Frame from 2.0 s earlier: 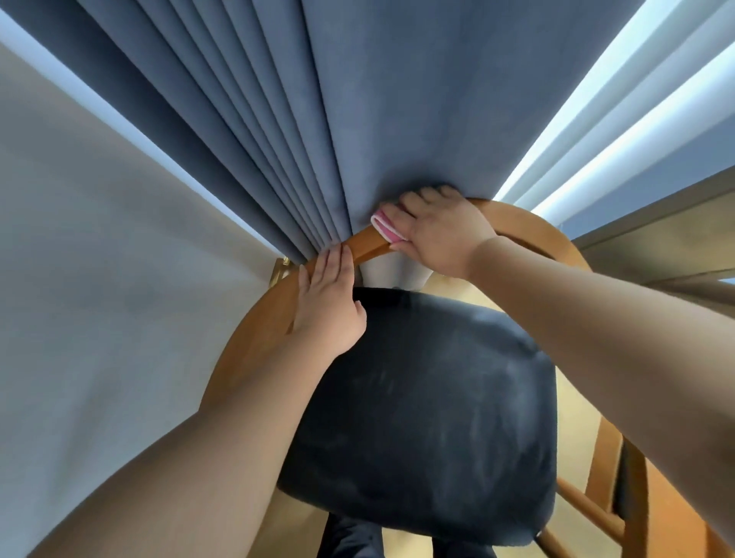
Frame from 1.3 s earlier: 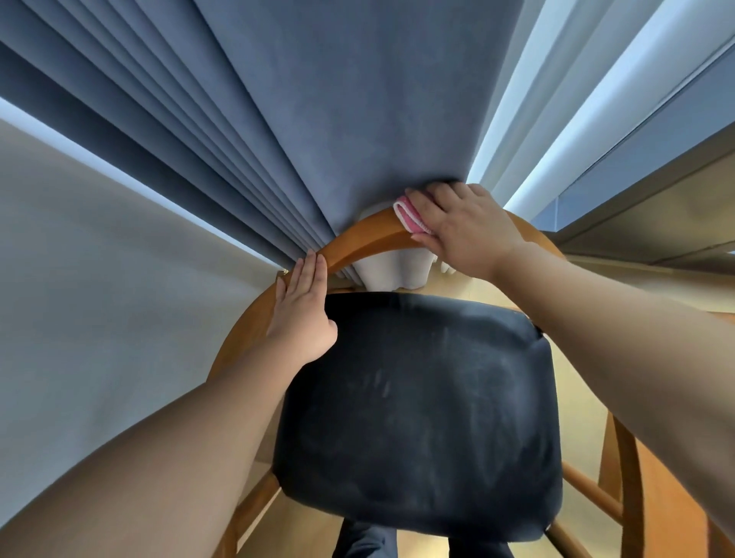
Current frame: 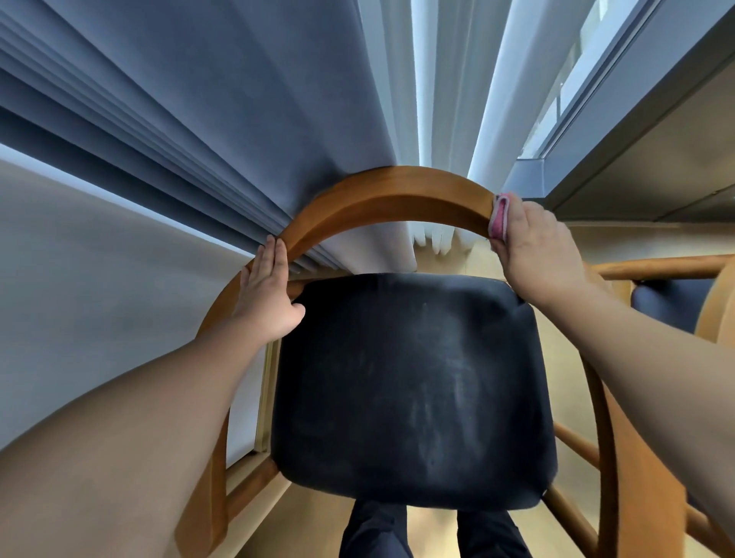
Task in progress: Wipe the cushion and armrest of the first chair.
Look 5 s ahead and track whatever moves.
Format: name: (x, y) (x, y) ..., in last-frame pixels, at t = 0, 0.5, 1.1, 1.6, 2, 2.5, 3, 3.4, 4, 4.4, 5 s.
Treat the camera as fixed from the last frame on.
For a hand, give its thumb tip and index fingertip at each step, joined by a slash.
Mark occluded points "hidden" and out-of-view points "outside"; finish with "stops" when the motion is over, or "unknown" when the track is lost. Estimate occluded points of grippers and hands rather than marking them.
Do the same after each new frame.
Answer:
pink cleaning cloth: (503, 219) (533, 240) (530, 239) (574, 278) (627, 361) (643, 412) (647, 418) (657, 514) outside (578, 506) (490, 436)
left hand: (298, 301)/(276, 236) (302, 285)/(281, 234) (496, 225)/(520, 191) (513, 230)/(508, 212) (515, 229)/(511, 210) (513, 237)/(533, 205) (544, 375)/(612, 348) (534, 375)/(611, 351) (543, 387)/(614, 355) (413, 373)/(439, 333) (277, 388)/(286, 342)
right hand: (495, 241)/(509, 197) (528, 262)/(548, 219) (518, 261)/(544, 227) (557, 292)/(596, 256) (596, 366)/(661, 342) (606, 416)/(680, 399) (609, 422)/(688, 405) (613, 511)/(699, 508) outside (568, 540)/(583, 508) (523, 486)/(492, 440)

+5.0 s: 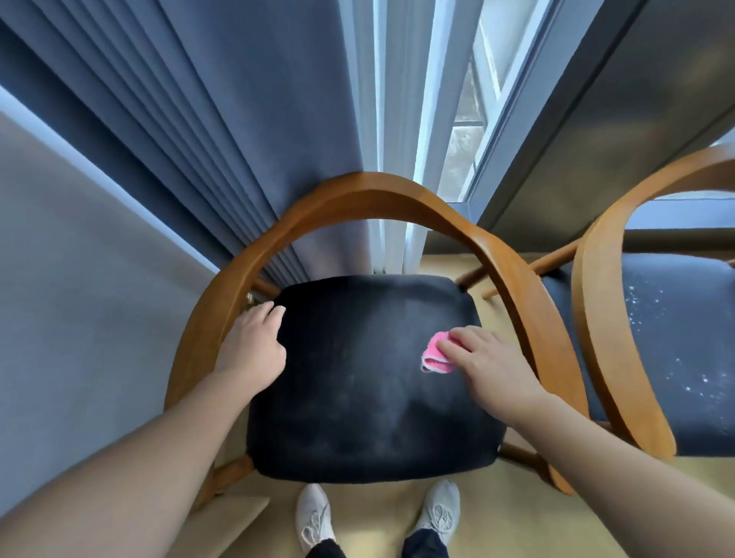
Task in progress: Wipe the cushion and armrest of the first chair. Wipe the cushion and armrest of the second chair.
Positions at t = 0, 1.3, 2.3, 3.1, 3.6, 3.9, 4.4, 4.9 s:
pink cleaning cloth: (443, 352) (372, 205) (356, 215) (429, 235) (359, 374) (440, 542) outside outside
left hand: (271, 334)/(278, 298) (264, 283)/(260, 238) (263, 286)/(259, 240) (260, 285)/(262, 248) (339, 402)/(355, 332) outside/(460, 533) outside outside
right hand: (471, 389)/(445, 351) (352, 233)/(361, 203) (362, 247)/(344, 220) (443, 261)/(429, 247) (368, 412)/(360, 386) outside outside unknown

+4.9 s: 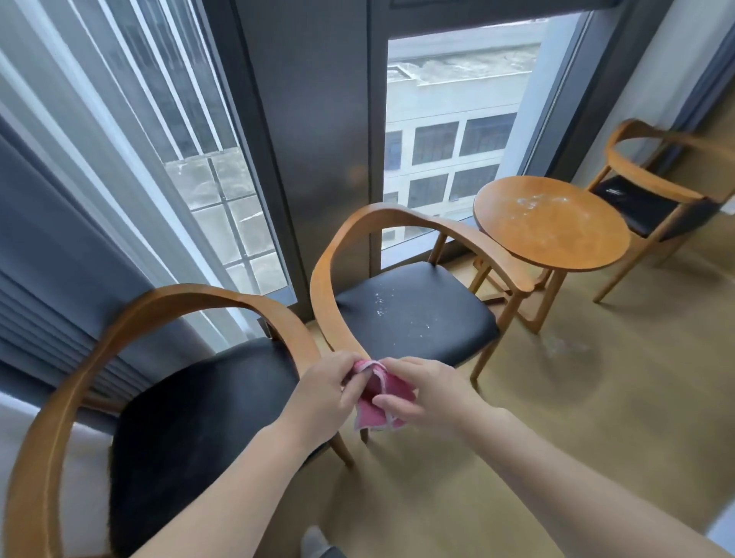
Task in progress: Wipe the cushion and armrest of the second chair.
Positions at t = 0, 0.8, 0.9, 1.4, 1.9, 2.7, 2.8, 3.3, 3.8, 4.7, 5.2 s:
pink cleaning cloth: (380, 395) (389, 284) (389, 284) (375, 272) (359, 289) (358, 303) (356, 304) (353, 315) (356, 328) (381, 369) (364, 313)
left hand: (370, 367)/(370, 370) (380, 269)/(384, 279) (379, 263)/(382, 274) (338, 279)/(333, 273) (328, 284)/(317, 273) (329, 289)/(321, 279) stops
right hand: (377, 398)/(369, 372) (401, 275)/(394, 282) (399, 269)/(392, 276) (384, 266)/(383, 273) (363, 276)/(363, 281) (346, 302)/(344, 292) (343, 303)/(341, 293) (338, 316)/(334, 303) (339, 332)/(333, 322) (364, 378)/(359, 367) (347, 313)/(343, 302)

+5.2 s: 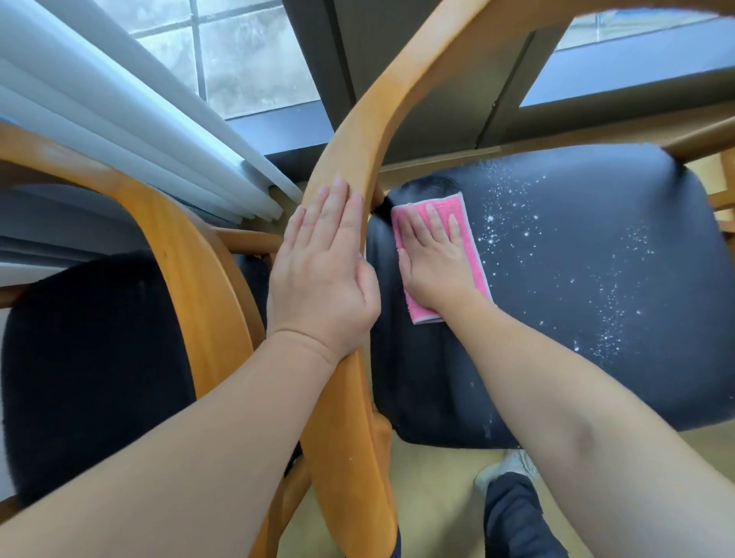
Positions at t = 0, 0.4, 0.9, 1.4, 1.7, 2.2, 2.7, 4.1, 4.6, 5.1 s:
pink cleaning cloth: (441, 258) (444, 213) (467, 331) (485, 398) (492, 349) (480, 218) (475, 200) (552, 397) (550, 335) (526, 195)
left hand: (363, 242)/(353, 188) (362, 244)/(351, 190) (383, 264)/(392, 222) (391, 290)/(393, 289) (391, 287)/(390, 286) (396, 284)/(387, 293) (393, 282)/(384, 293) (455, 343)/(443, 308) (449, 340)/(431, 307) (448, 340)/(430, 307)
right hand: (403, 247)/(404, 211) (413, 197)/(419, 171) (433, 321)/(442, 288) (452, 391)/(462, 355) (454, 335)/(466, 300) (449, 204)/(455, 171) (443, 183)/(447, 166) (514, 391)/(515, 354) (507, 326)/(505, 290) (490, 174)/(488, 166)

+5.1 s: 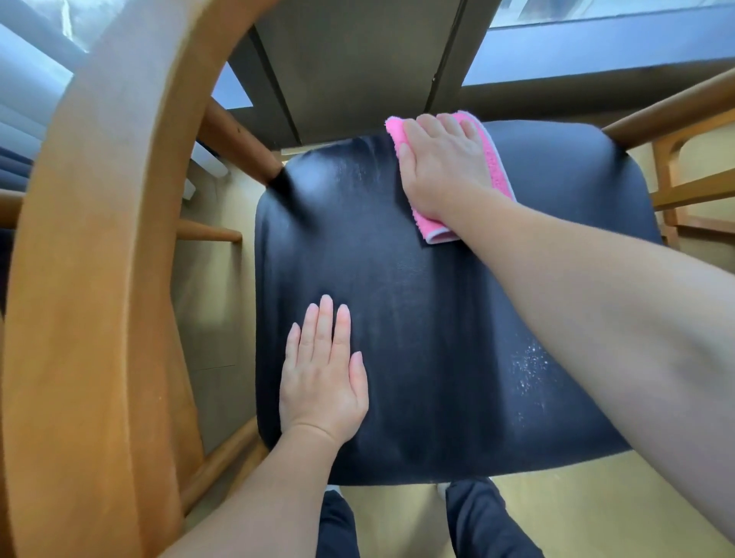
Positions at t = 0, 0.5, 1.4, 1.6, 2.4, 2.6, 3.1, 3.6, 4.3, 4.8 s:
pink cleaning cloth: (450, 175) (481, 229) (538, 411) (546, 389) (509, 165) (523, 183) (589, 375) (610, 378) (566, 172) (611, 254)
left hand: (351, 351)/(333, 309) (351, 350)/(333, 308) (393, 343)/(379, 297) (393, 342)/(379, 297) (390, 345)/(380, 298) (391, 345)/(380, 298) (395, 345)/(379, 298) (440, 327)/(427, 280) (432, 332)/(426, 285) (432, 332)/(423, 285)
right hand: (407, 145)/(409, 137) (441, 219)/(447, 170) (498, 407)/(497, 363) (502, 373)/(506, 330) (472, 128)/(471, 127) (482, 163)/(491, 125) (545, 360)/(557, 316) (570, 355)/(586, 312) (536, 132)/(533, 120) (577, 228)/(600, 187)

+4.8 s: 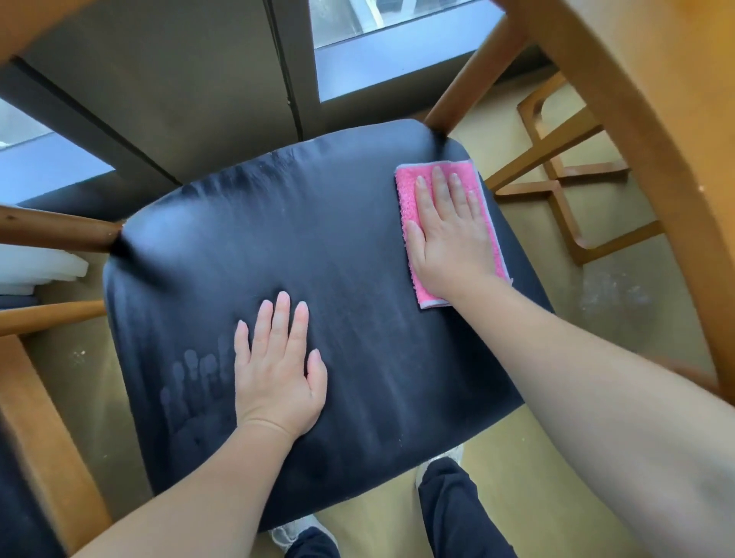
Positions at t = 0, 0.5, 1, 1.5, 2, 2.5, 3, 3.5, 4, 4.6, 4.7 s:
pink cleaning cloth: (451, 232) (527, 362) (494, 262) (450, 194) (435, 345) (339, 416) (230, 416) (389, 379) hidden hidden hidden
left hand: (309, 352)/(294, 307) (311, 350)/(292, 306) (309, 350)/(292, 308) (309, 349)/(294, 307) (293, 361)/(278, 317) (227, 553)/(239, 513) outside/(224, 557) outside unknown
right hand: (413, 217)/(425, 175) (504, 342)/(537, 308) (467, 235)/(493, 202) (414, 177)/(424, 137) (393, 348)/(392, 299) (290, 433)/(285, 380) (179, 453)/(153, 410) (364, 374)/(351, 344) unknown

